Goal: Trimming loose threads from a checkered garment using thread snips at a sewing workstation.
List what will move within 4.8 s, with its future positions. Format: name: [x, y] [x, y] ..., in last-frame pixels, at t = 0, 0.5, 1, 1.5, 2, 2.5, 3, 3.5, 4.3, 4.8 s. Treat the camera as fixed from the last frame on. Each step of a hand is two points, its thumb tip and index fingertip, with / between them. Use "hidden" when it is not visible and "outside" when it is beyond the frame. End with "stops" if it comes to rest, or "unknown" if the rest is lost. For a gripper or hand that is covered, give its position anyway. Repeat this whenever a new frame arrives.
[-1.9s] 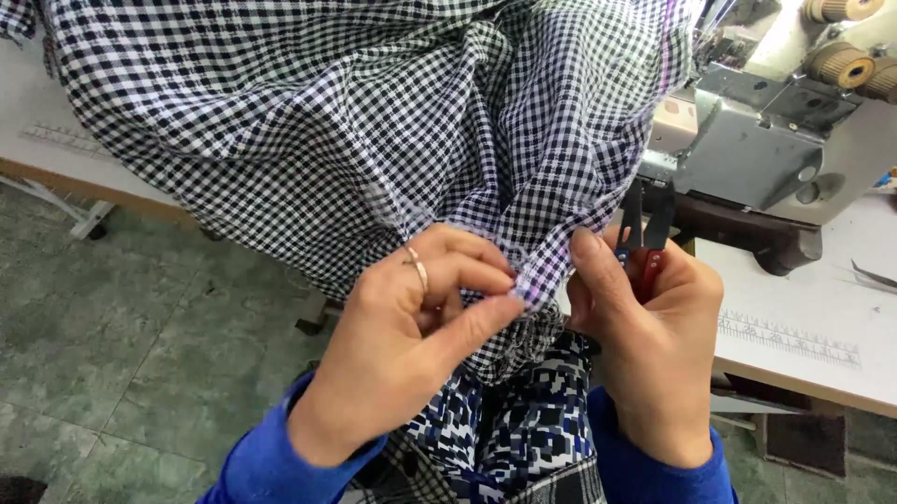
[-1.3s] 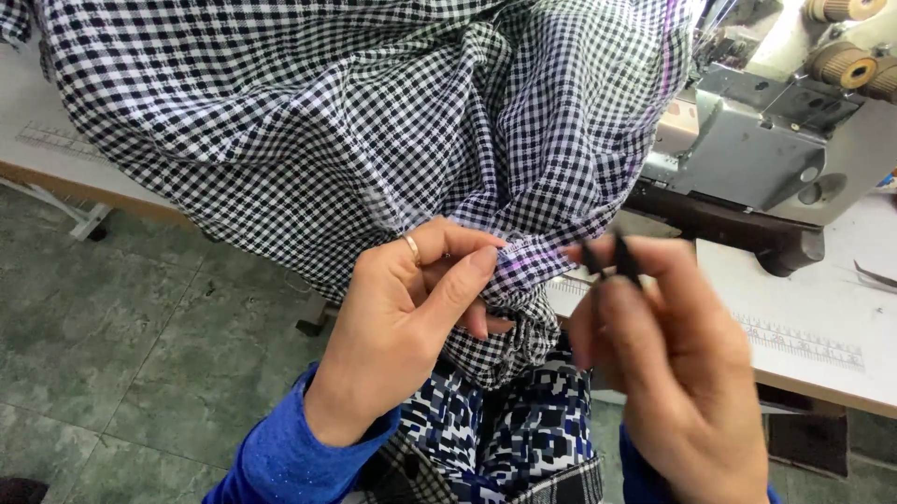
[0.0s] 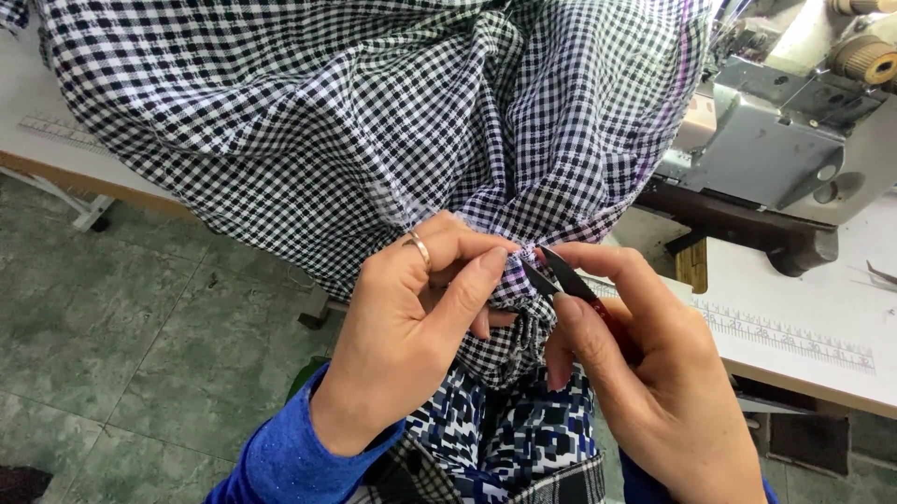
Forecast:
left hand: [500, 259]/[522, 263] [503, 258]/[523, 263] [504, 260]/[523, 269] [507, 261]/[521, 276] [505, 259]/[517, 280] [502, 259]/[511, 279] stops

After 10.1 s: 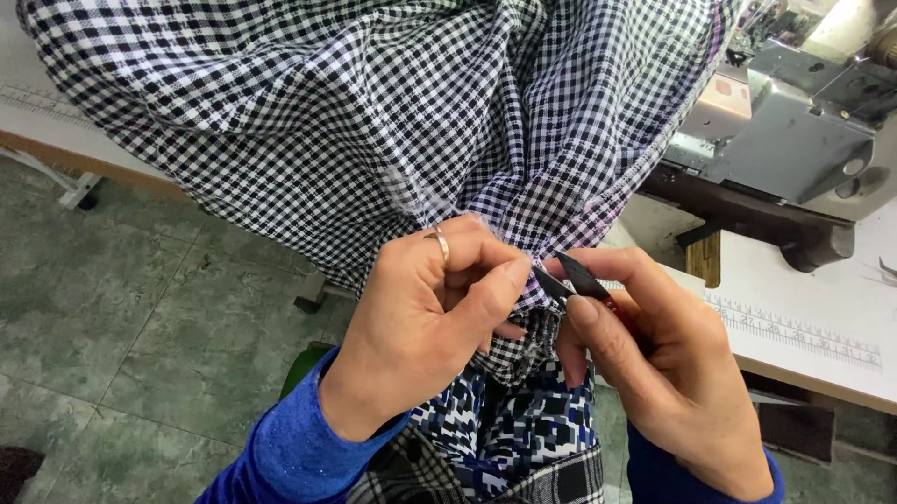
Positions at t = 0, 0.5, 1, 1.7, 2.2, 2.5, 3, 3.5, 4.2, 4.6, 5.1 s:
black and red thread snips: [597, 300] [597, 301] [599, 302] [597, 299] [589, 289] [589, 288] [658, 275] [651, 304] [622, 288] [639, 273] [730, 263]
left hand: [525, 268]/[532, 291] [522, 267]/[529, 291] [525, 264]/[533, 291] [523, 268]/[534, 291] [528, 275]/[540, 286] [532, 278]/[538, 286] [530, 277]/[530, 284] [535, 280]/[540, 278] [543, 286]/[556, 261] [547, 289]/[542, 300] [552, 288]/[544, 284]
right hand: [579, 309]/[557, 275] [582, 313]/[562, 270] [582, 313]/[564, 274] [580, 307]/[561, 276] [580, 292]/[561, 268] [579, 292]/[561, 261] [638, 262]/[620, 238] [556, 286]/[601, 281] [574, 256]/[592, 283] [582, 256]/[589, 282] [672, 252]/[668, 266]

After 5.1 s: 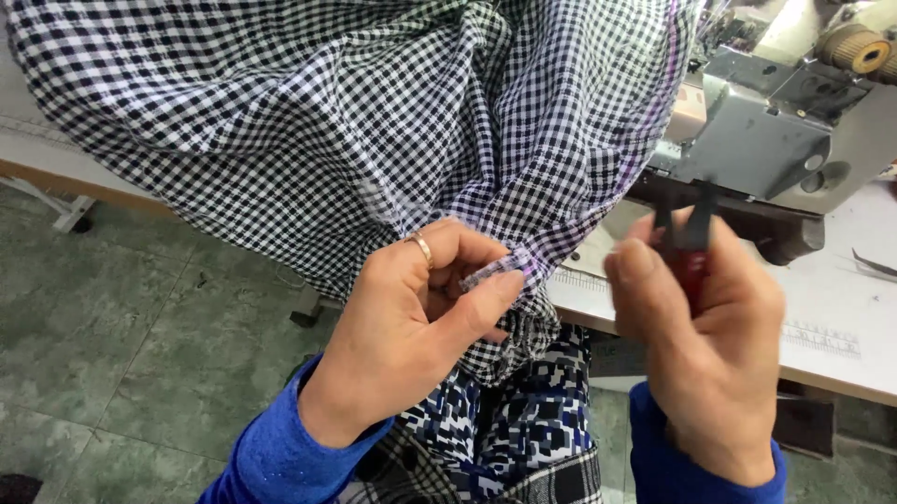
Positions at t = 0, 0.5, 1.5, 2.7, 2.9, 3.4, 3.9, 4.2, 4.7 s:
black and red thread snips: [681, 252] [584, 302] [564, 293] stops
left hand: [519, 282]/[514, 279] [476, 264]/[505, 247] [477, 267]/[501, 252] [481, 261]/[500, 264] stops
right hand: [628, 244]/[628, 257] [568, 312]/[548, 272] [551, 306]/[541, 269] [546, 303]/[539, 271] [548, 305]/[541, 269] [546, 300]/[543, 275] stops

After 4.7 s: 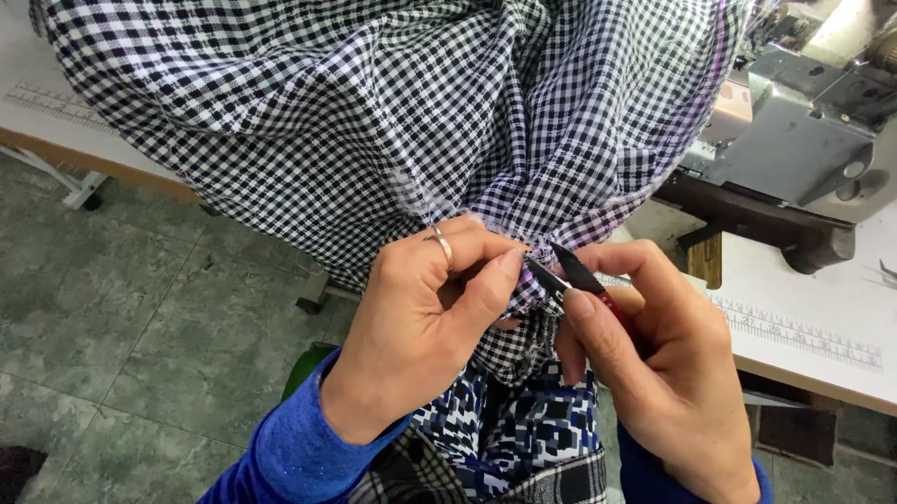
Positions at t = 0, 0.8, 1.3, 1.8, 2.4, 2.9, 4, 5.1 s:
black and white checkered garment: [422, 113] [422, 113] [424, 116] [428, 117] [430, 120] [437, 109] [450, 111] [451, 111]
black and red thread snips: [594, 293] [646, 275] [629, 282] [628, 276] [653, 246] [716, 216] [689, 255] [647, 269]
left hand: [518, 261]/[536, 267] [522, 264]/[530, 283] [533, 277]/[552, 257] [546, 276]/[548, 285] [537, 271]/[546, 284] [581, 235]/[587, 248] [575, 227]/[590, 233] [581, 214]/[581, 247]
right hand: [579, 301]/[573, 281] [579, 269]/[589, 264] [551, 278]/[576, 266] [578, 265]/[588, 259] [586, 253]/[564, 216] [698, 213]/[680, 205] [665, 260]/[660, 233] [637, 279]/[619, 245]

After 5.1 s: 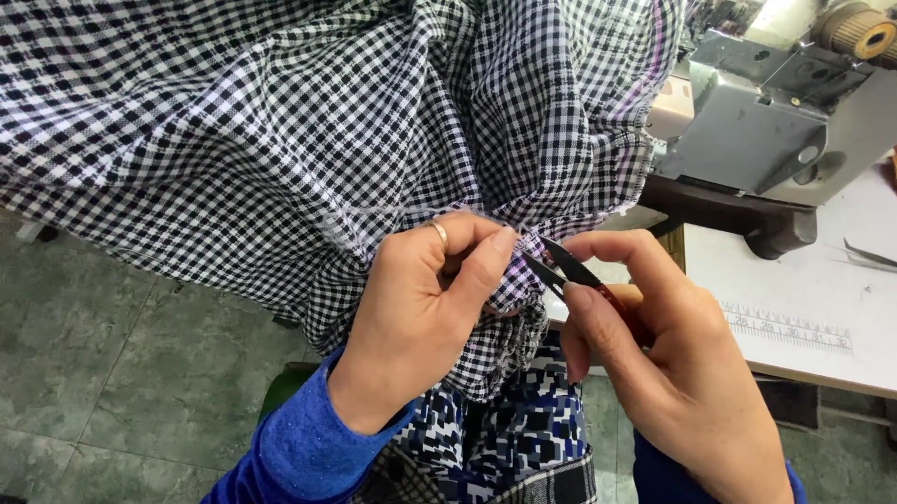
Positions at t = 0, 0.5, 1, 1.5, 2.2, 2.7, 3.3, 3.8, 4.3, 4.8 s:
black and red thread snips: [590, 286] [590, 286] [590, 287] [589, 286] [575, 289] [610, 288] [595, 291] stops
left hand: [511, 237]/[518, 269] [510, 240]/[519, 269] [507, 242]/[517, 273] [508, 243]/[520, 272] [514, 251]/[520, 278] [511, 250]/[519, 279] [518, 250]/[536, 259] [517, 249]/[532, 262] stops
right hand: [580, 298]/[561, 261] [575, 295]/[563, 265] [576, 299]/[562, 269] [573, 296]/[562, 269] [594, 272]/[565, 293] [636, 256]/[607, 270] [581, 298]/[561, 252] [581, 300]/[563, 255] [583, 296]/[564, 256] [576, 298]/[562, 269]

